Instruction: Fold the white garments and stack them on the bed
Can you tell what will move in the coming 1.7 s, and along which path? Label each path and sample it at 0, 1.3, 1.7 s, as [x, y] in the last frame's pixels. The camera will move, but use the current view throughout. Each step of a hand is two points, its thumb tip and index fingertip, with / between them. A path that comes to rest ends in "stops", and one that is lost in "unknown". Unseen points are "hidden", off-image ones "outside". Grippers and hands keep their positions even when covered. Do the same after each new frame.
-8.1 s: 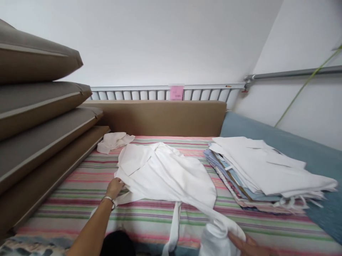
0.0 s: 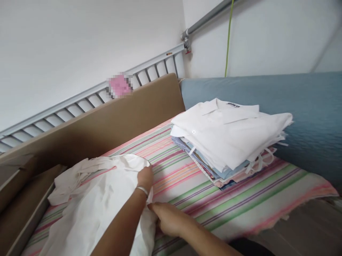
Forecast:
white long-sleeved shirt: [104, 210] [116, 226] [121, 219]
left hand: [152, 172]/[152, 171] [70, 237]/[70, 230] [105, 213]/[107, 204]
right hand: [159, 222]/[147, 213] [162, 192]/[161, 193] [153, 181]/[156, 184]

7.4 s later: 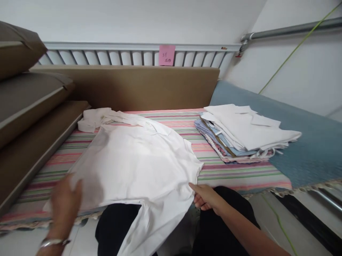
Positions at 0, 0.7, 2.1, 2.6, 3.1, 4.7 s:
white long-sleeved shirt: [142, 165] [140, 164] [142, 163] [145, 165] [144, 164] [144, 153]
right hand: [188, 185]/[192, 194] [171, 173]/[168, 165] [174, 203]/[167, 194] outside outside [198, 186]/[191, 184]

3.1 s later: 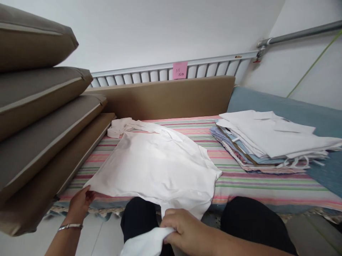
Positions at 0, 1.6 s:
white long-sleeved shirt: [160, 165] [161, 156]
left hand: [93, 186]/[89, 188] [135, 170]/[131, 166]
right hand: [163, 241]/[162, 239] [214, 190]/[206, 188]

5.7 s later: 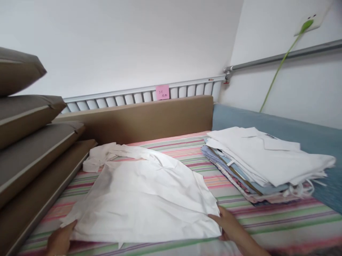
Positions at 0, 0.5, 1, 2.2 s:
white long-sleeved shirt: [150, 199] [148, 206] [152, 206] [125, 202]
right hand: [206, 212]/[209, 210] [215, 215]/[215, 207] [217, 215]/[210, 201] [129, 169]/[130, 164]

